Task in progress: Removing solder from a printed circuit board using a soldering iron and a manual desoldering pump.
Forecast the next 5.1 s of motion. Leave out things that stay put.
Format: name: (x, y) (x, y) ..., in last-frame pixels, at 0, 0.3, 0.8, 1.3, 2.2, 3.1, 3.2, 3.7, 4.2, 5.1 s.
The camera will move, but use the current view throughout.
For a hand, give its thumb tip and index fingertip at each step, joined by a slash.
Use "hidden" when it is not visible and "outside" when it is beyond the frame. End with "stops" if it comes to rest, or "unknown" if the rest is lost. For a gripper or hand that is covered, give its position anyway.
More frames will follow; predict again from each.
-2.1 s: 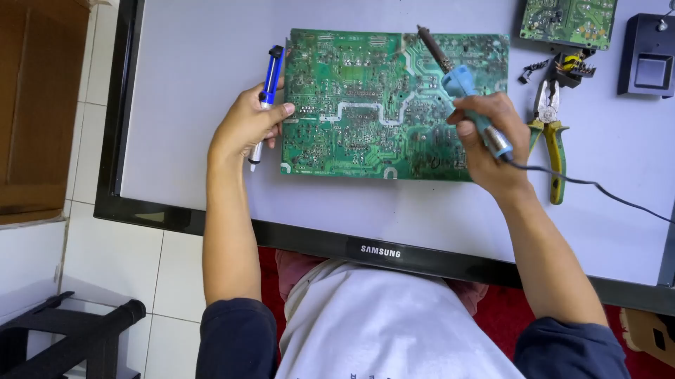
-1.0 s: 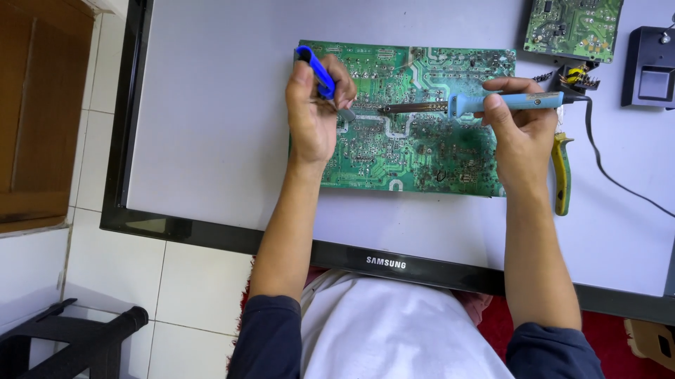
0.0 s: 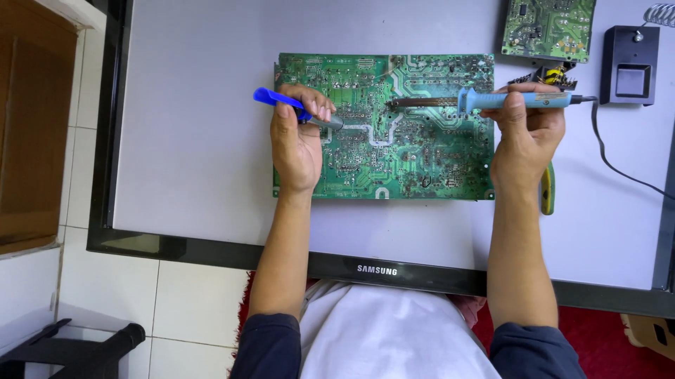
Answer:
light blue soldering iron: (485, 101) (487, 102) (487, 103) (485, 104) (460, 94) (453, 106) stops
blue and silver desoldering pump: (302, 112) (307, 118) (303, 123) (304, 125) (296, 123) (295, 123) (293, 122) (261, 118) stops
left hand: (282, 104)/(311, 113) (292, 113)/(318, 120) (282, 125)/(313, 126) (285, 127)/(316, 125) (277, 124)/(310, 122) (271, 125)/(309, 121) (269, 124)/(307, 120) (223, 121)/(261, 112) (226, 121)/(264, 112) (228, 120)/(268, 111)
right hand: (516, 94)/(518, 89) (517, 96)/(518, 93) (519, 95)/(521, 94) (505, 97)/(512, 95) (481, 86)/(487, 87) (472, 102)/(479, 102) (475, 102)/(482, 101) stops

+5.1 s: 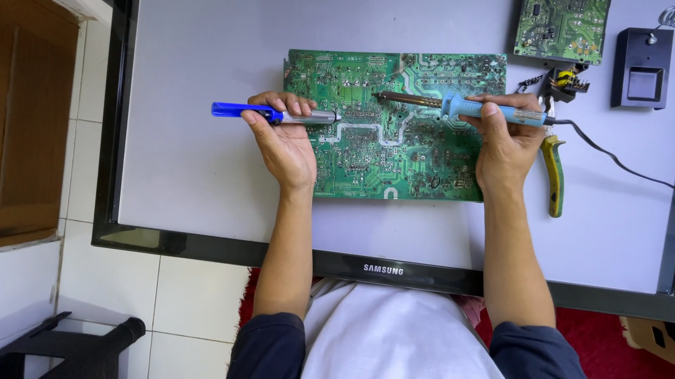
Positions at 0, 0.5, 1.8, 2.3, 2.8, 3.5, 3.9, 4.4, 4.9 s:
light blue soldering iron: (466, 107) (464, 108) (466, 114) (465, 108) (469, 107) (467, 108) (465, 114) (463, 118) (483, 113)
blue and silver desoldering pump: (277, 115) (259, 104) (331, 58) (313, 63) (340, 49) (346, 48) (353, 47) stops
left hand: (240, 117)/(280, 109) (220, 104)/(261, 95) (312, 46)/(343, 52) (286, 48)/(321, 57) (333, 45)/(354, 43) (363, 51)/(362, 41) (371, 49)/(369, 39) stops
right hand: (491, 103)/(493, 103) (489, 103)/(491, 103) (486, 109)/(491, 109) (489, 102)/(490, 103) (495, 102)/(496, 104) (489, 103)/(489, 106) (480, 111)/(485, 111) (476, 119)/(480, 116) (506, 105)/(508, 109)

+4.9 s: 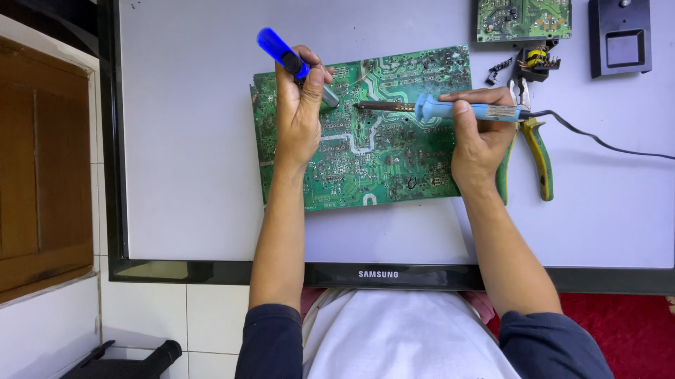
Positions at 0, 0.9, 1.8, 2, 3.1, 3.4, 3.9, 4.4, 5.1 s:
light blue soldering iron: (440, 109) (426, 101) (412, 129) (414, 125) (421, 109) (427, 109) (440, 104) (473, 94) (482, 92)
blue and silver desoldering pump: (302, 72) (292, 111) (294, 107) (293, 108) (271, 83) (300, 65) (319, 68) (260, 108) (288, 115)
left hand: (316, 70)/(316, 60) (256, 96)/(304, 119) (285, 99)/(309, 108) (283, 101)/(308, 109) (266, 83)/(285, 79) (316, 63)/(314, 52) (337, 71)/(340, 70) (198, 99)/(269, 120) (273, 102)/(301, 112)
right hand: (460, 99)/(465, 102) (447, 98)/(456, 92) (418, 148)/(421, 142) (424, 141)/(423, 135) (443, 97)/(449, 107) (450, 99)/(453, 109) (466, 93)/(476, 102) (514, 73)/(507, 82) (529, 69)/(513, 80)

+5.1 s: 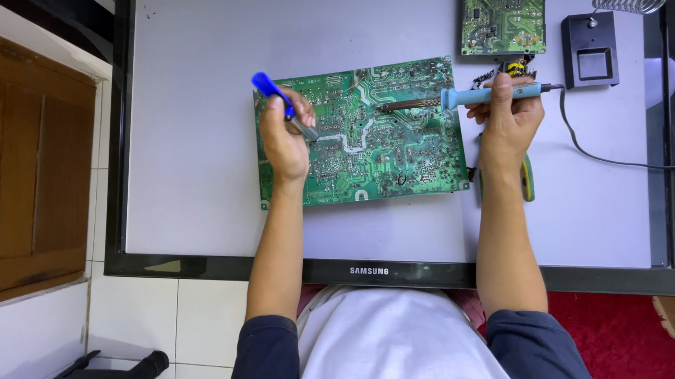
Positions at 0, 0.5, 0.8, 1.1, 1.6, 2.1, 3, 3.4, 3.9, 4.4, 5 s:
light blue soldering iron: (464, 97) (463, 96) (461, 96) (449, 99) (447, 102) (436, 99) (449, 91) (454, 97) (454, 97) (454, 97) (449, 90)
blue and silver desoldering pump: (287, 111) (275, 114) (267, 120) (268, 120) (267, 119) (274, 106) (319, 63) (314, 86) (332, 67) (347, 68) (303, 82)
left hand: (274, 97)/(299, 108) (248, 107)/(285, 114) (237, 113)/(275, 117) (240, 114)/(277, 119) (239, 113)/(276, 118) (254, 100)/(284, 106) (329, 58)/(331, 42) (310, 76)/(322, 90) (326, 57)/(342, 64) (354, 64)/(365, 64) (301, 76)/(323, 87)
right hand: (505, 76)/(491, 87) (482, 81)/(488, 86) (480, 80)/(486, 85) (469, 86)/(476, 91) (465, 92)/(473, 93) (442, 89)/(457, 94) (458, 77)/(470, 84) (467, 81)/(476, 88) (468, 83)/(477, 88) (468, 82)/(476, 88) (467, 78)/(473, 83)

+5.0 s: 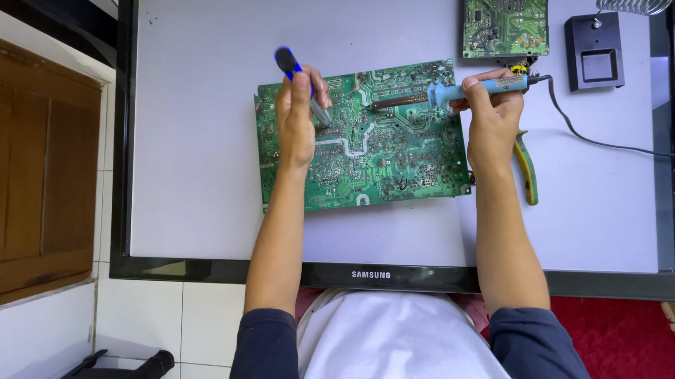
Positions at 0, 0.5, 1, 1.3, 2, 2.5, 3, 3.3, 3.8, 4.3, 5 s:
light blue soldering iron: (451, 93) (449, 100) (455, 99) (446, 102) (444, 103) (446, 101) (447, 94) (449, 86) (444, 101) (459, 102) (438, 98)
blue and silver desoldering pump: (304, 86) (299, 103) (303, 92) (293, 98) (292, 99) (290, 98) (289, 98) (288, 98) (320, 76) (331, 73) (303, 87)
left hand: (302, 80)/(324, 90) (274, 85)/(312, 114) (297, 83)/(320, 95) (284, 88)/(307, 97) (283, 89)/(306, 97) (281, 88)/(304, 97) (281, 89)/(304, 98) (281, 91)/(306, 98) (313, 67)/(339, 74) (326, 66)/(350, 73) (295, 79)/(319, 86)
right hand: (470, 80)/(476, 85) (469, 94)/(469, 93) (475, 90)/(480, 93) (464, 91)/(468, 95) (464, 91)/(468, 95) (468, 89)/(473, 92) (468, 80)/(476, 87) (472, 67)/(481, 77) (469, 85)/(475, 99) (488, 87)/(492, 103) (462, 80)/(470, 91)

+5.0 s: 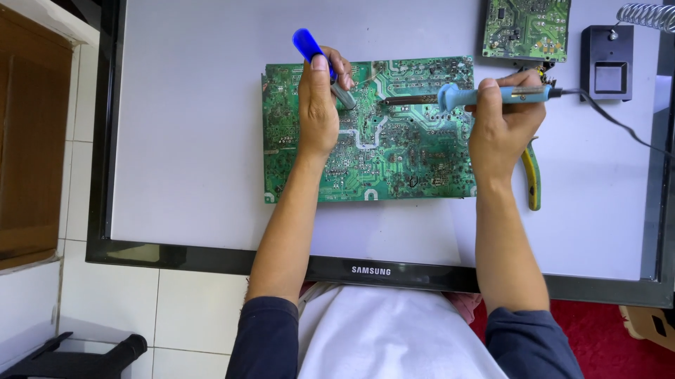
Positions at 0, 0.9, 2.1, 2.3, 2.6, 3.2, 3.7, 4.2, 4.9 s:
light blue soldering iron: (464, 97) (445, 71) (406, 42) (413, 44) (440, 57) (471, 74) (489, 101) (513, 94) (475, 111)
blue and silver desoldering pump: (327, 72) (315, 78) (315, 78) (316, 74) (325, 63) (349, 62) (362, 64) (355, 50) (334, 96)
left hand: (320, 62)/(344, 72) (306, 67)/(330, 76) (306, 67)/(328, 77) (305, 62)/(327, 72) (312, 51)/(337, 62) (338, 50)/(360, 61) (354, 53)/(377, 63) (372, 51)/(378, 46) (327, 80)/(347, 105)
right hand: (492, 80)/(498, 93) (458, 46)/(470, 65) (396, 23)/(437, 49) (406, 19)/(443, 52) (433, 47)/(448, 54) (487, 48)/(490, 68) (506, 80)/(513, 90) (543, 77)/(545, 93) (500, 98)/(502, 108)

